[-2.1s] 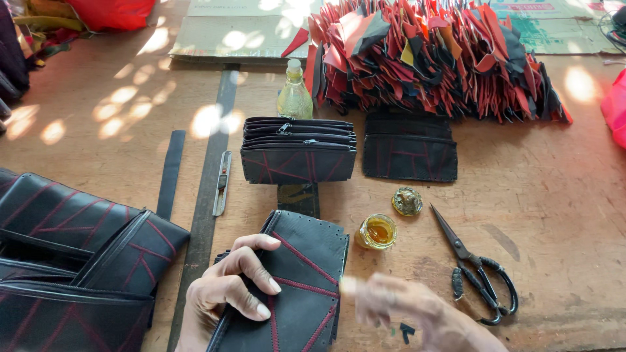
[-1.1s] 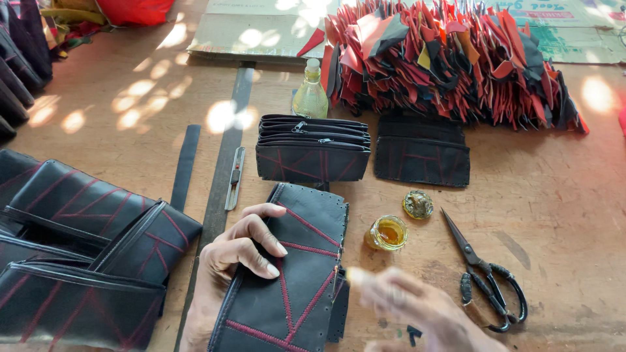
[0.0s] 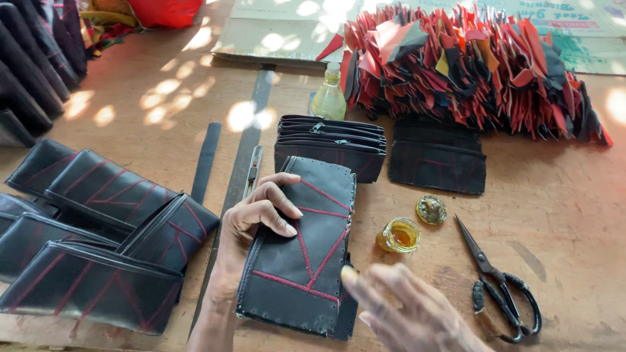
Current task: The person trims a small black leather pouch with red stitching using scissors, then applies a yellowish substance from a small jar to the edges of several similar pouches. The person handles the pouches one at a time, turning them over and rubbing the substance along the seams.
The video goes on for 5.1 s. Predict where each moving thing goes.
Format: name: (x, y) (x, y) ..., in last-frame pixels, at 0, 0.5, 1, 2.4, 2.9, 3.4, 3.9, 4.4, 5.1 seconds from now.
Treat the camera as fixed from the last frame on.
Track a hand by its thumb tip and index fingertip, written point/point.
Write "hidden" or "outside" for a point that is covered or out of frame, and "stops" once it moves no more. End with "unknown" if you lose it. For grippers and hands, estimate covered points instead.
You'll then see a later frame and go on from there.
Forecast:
black leather pouch with red stitching: (298, 244) (294, 233) (293, 227) (272, 219) (297, 222) (305, 214) (297, 206) (302, 209) (303, 215)
left hand: (302, 259)/(288, 237) (301, 247)/(287, 228) (297, 241)/(283, 223) (271, 238)/(275, 225) (292, 241)/(305, 229) (300, 230)/(315, 221) (297, 219)/(304, 214) (302, 222)/(310, 214) (301, 232)/(307, 221)
right hand: (367, 321)/(350, 276) (365, 327)/(345, 298) (362, 328)/(342, 283) (495, 257)/(521, 210) (362, 305)/(378, 186) (342, 298)/(356, 192) (351, 268)/(337, 219) (359, 248)/(349, 202) (358, 250)/(355, 198)

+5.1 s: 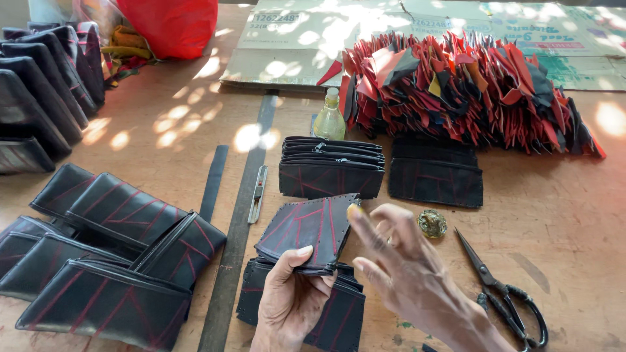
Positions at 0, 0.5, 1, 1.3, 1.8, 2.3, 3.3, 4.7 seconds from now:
black leather pouch with red stitching: (306, 232) (306, 230) (309, 237) (298, 238) (282, 235) (282, 234) (281, 226) (232, 285)
left hand: (305, 249)/(310, 238) (304, 246)/(311, 233) (305, 255)/(316, 243) (302, 262)/(308, 244) (303, 274)/(295, 241) (304, 271)/(296, 242) (306, 255)/(296, 224) (263, 233)/(283, 234)
right hand: (361, 266)/(355, 214) (362, 271)/(354, 231) (365, 271)/(359, 228) (379, 271)/(377, 223) (390, 285)/(378, 253) (384, 300)/(374, 243) (397, 307)/(362, 280) (398, 301)/(400, 258)

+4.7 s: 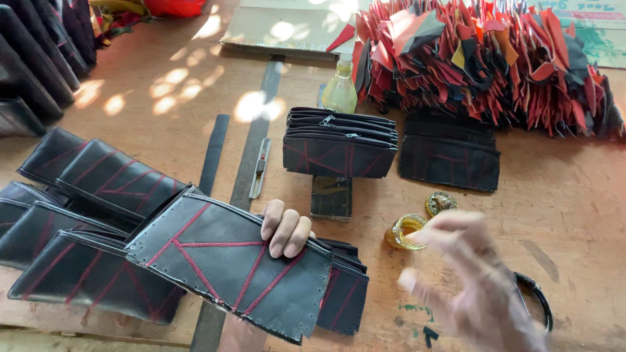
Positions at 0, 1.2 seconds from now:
left hand: (266, 209)/(287, 211) (276, 200)/(276, 222)
right hand: (404, 284)/(409, 240) (362, 347)/(344, 268)

